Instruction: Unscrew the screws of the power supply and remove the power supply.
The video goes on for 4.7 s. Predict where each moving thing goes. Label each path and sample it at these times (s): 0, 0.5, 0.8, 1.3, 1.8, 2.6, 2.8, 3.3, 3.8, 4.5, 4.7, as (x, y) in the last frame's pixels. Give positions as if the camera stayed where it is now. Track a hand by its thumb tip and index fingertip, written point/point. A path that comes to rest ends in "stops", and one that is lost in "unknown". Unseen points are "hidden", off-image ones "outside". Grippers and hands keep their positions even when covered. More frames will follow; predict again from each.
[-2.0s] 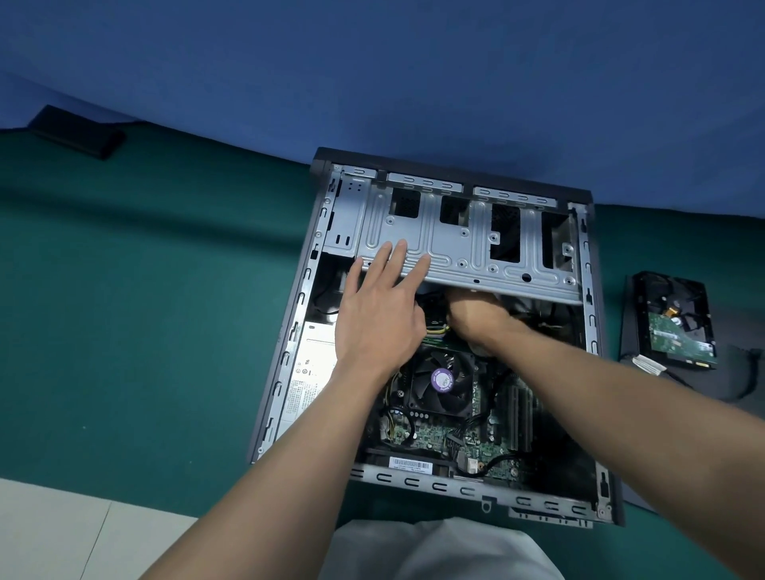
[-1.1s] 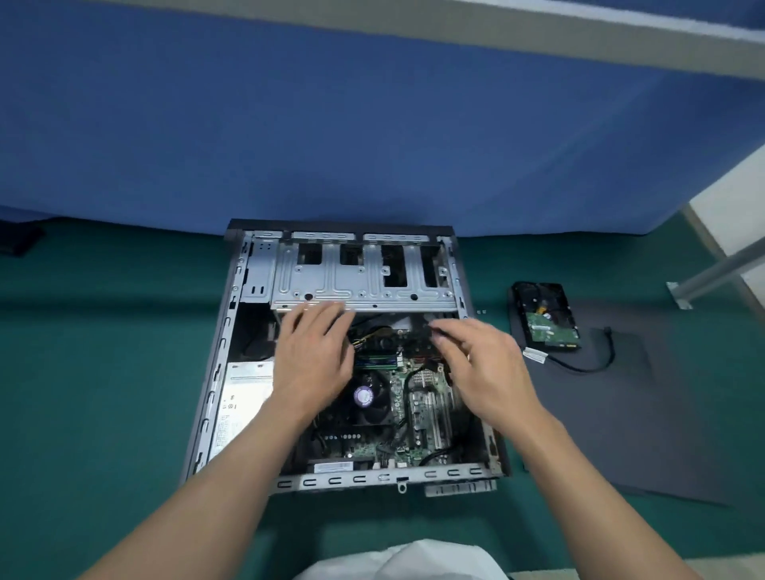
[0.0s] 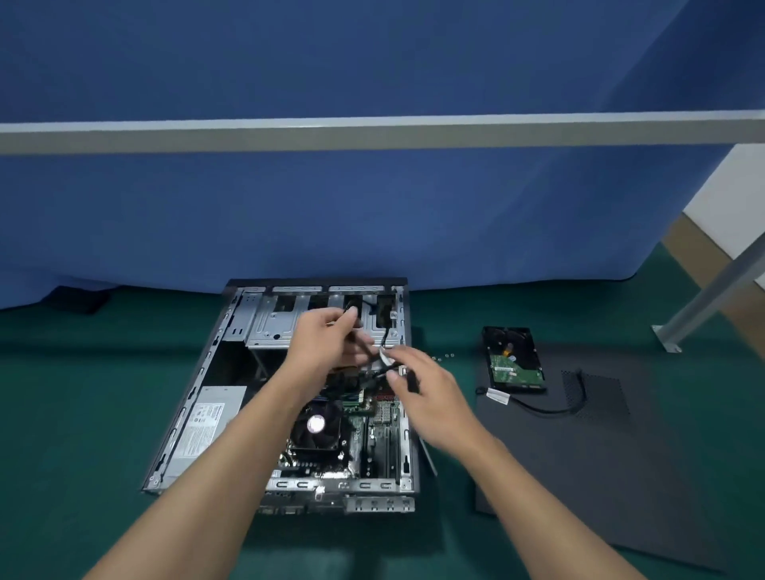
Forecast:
black cable with connectors: (380, 350) (474, 313) (535, 349) (576, 388) (574, 401) stops
yellow-handled screwdriver: (436, 415) (436, 415) (436, 415) (436, 415) (436, 415) (451, 387) (439, 391) (330, 458) (244, 515) (155, 548) (149, 549)
left hand: (352, 310)/(361, 326) (458, 272)/(474, 284) (512, 312)/(524, 329) (431, 382)/(422, 344) (425, 384)/(413, 346) (419, 370)/(412, 340) (414, 396)/(411, 362) (288, 478)/(296, 465) (177, 484)/(182, 504) (165, 483)/(177, 503) (165, 483)/(178, 504)
right hand: (389, 370)/(379, 351) (462, 351)/(461, 353) (543, 363)/(540, 387) (548, 416)/(556, 402) (461, 408)/(460, 405) (459, 394)/(450, 388) (447, 399)/(438, 386) (327, 465)/(323, 451) (237, 518)/(226, 534) (146, 556)/(126, 577) (142, 556)/(119, 576)

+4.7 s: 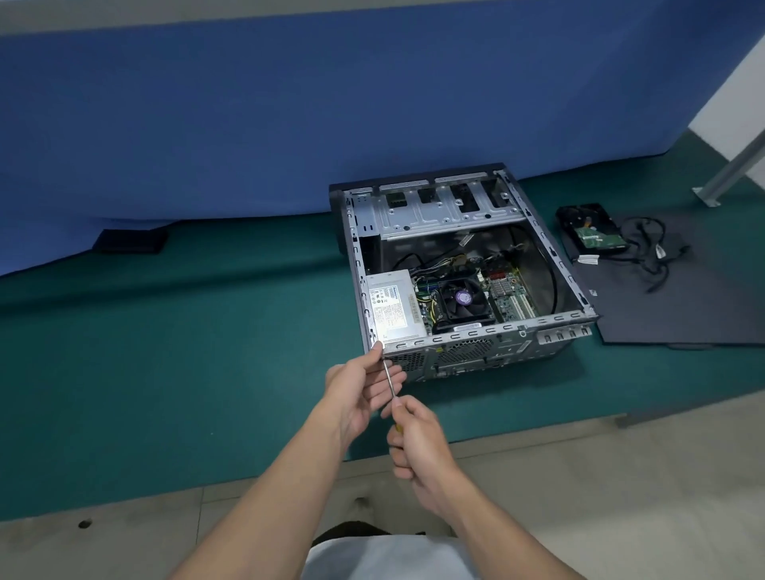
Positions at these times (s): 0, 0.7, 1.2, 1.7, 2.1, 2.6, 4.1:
yellow-handled screwdriver: (394, 398) (396, 414) (391, 396) (397, 420) (392, 419) (395, 418) (400, 414)
left hand: (389, 346)/(394, 366) (388, 346)/(393, 364) (388, 345)/(393, 364) (390, 371)/(395, 369) (390, 372)/(388, 367) (387, 373)/(386, 366) (395, 373)/(388, 366)
right hand: (395, 402)/(388, 417) (393, 400)/(391, 416) (392, 397)/(385, 422) (396, 426)/(375, 443) (384, 428)/(385, 438) (387, 441)/(384, 444) (394, 450)/(404, 440)

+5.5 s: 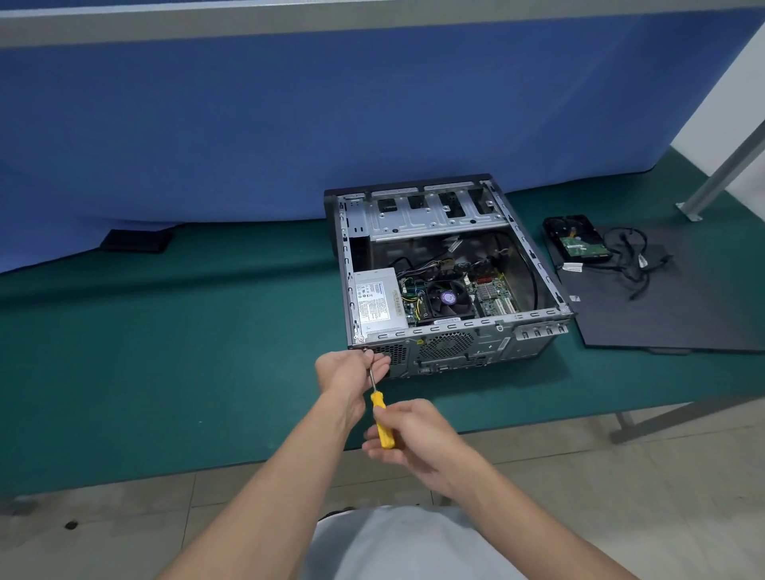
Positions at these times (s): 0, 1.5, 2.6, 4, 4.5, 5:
yellow-handled screwdriver: (378, 402) (420, 391) (622, 304) (544, 248) (481, 317) (427, 386)
small silver screw: (365, 352) hidden hidden (528, 244) hidden hidden
left hand: (373, 358)/(374, 356) (367, 353)/(373, 355) (512, 288)/(502, 293) (479, 284)/(474, 297) (412, 328)/(411, 313) (391, 328)/(415, 351)
right hand: (374, 415)/(371, 424) (416, 403)/(413, 396) (583, 303)/(588, 306) (539, 252)/(542, 250) (474, 316)/(471, 321) (425, 385)/(415, 399)

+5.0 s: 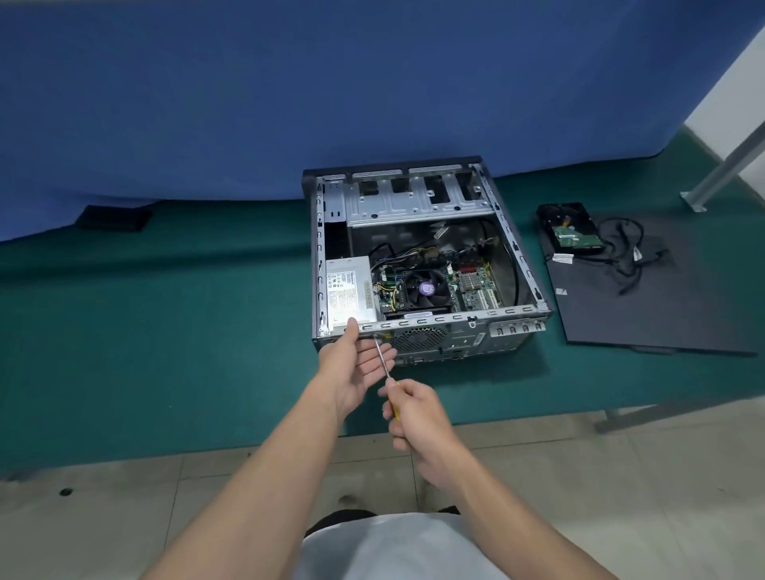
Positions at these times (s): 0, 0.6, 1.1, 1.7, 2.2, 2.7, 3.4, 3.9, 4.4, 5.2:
yellow-handled screwdriver: (390, 383) (386, 390) (385, 388) (384, 385) (386, 389) (380, 383) (380, 390) (376, 390) (376, 392) (385, 389)
left hand: (358, 321)/(383, 345) (359, 321)/(383, 346) (361, 321)/(380, 345) (360, 321)/(381, 344) (388, 348)/(381, 346) (386, 345)/(385, 343) stops
right hand: (388, 382)/(378, 396) (384, 387)/(379, 388) (382, 377)/(375, 386) (390, 372)/(381, 390) (388, 372)/(371, 392) (376, 393)/(370, 411) (370, 413)/(360, 414) (368, 417)/(357, 415) (368, 421)/(371, 419) (376, 407)/(372, 404)

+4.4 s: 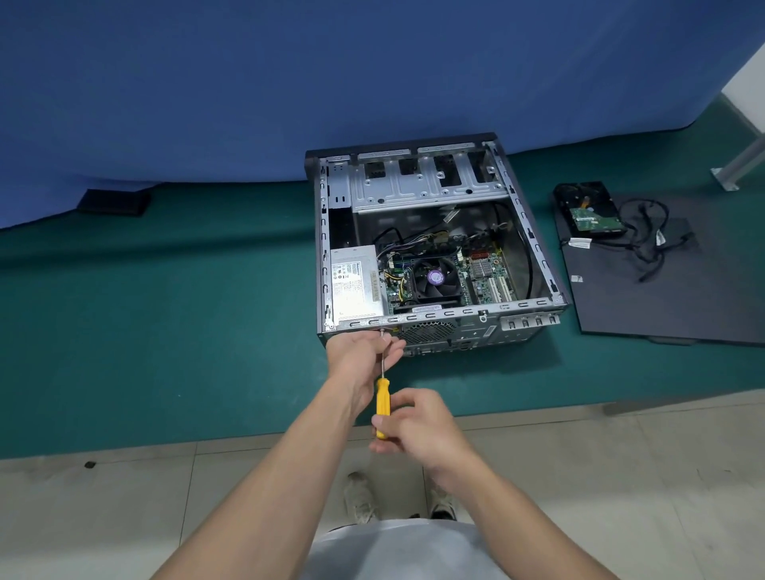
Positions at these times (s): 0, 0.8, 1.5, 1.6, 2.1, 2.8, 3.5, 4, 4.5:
right hand: (374, 419)/(377, 417) (382, 407)/(379, 404) (384, 411)/(392, 400) (383, 409)/(391, 400) (381, 412)/(381, 412) (381, 415)/(385, 403) (383, 404)/(373, 402) (388, 402)/(381, 400) (384, 408)/(384, 402)

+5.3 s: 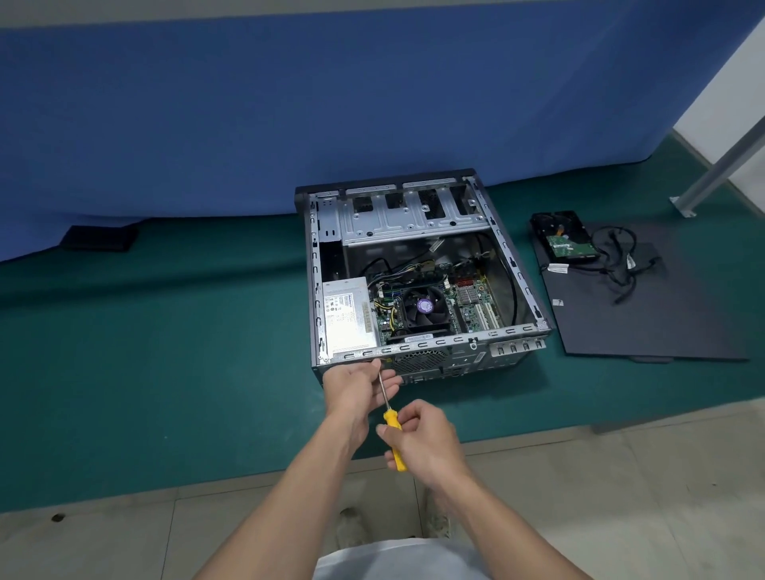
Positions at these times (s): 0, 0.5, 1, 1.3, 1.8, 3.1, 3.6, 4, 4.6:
yellow-handled screwdriver: (391, 419) (453, 410) (498, 358) (556, 311) (536, 244) (494, 265) (382, 378) (358, 446) (344, 443)
left hand: (379, 365)/(385, 370) (381, 365)/(388, 368) (457, 358)/(464, 361) (509, 314)/(504, 313) (496, 238)/(470, 207) (398, 308)/(388, 280) (329, 362)/(306, 361) (330, 405)/(340, 411) (337, 405)/(346, 397)
right hand: (380, 427)/(394, 424) (420, 418)/(434, 423) (462, 354)/(463, 359) (518, 310)/(521, 313) (530, 248)/(531, 252) (489, 263)/(493, 260) (382, 378)/(371, 379) (350, 448)/(348, 450) (346, 438)/(333, 446)

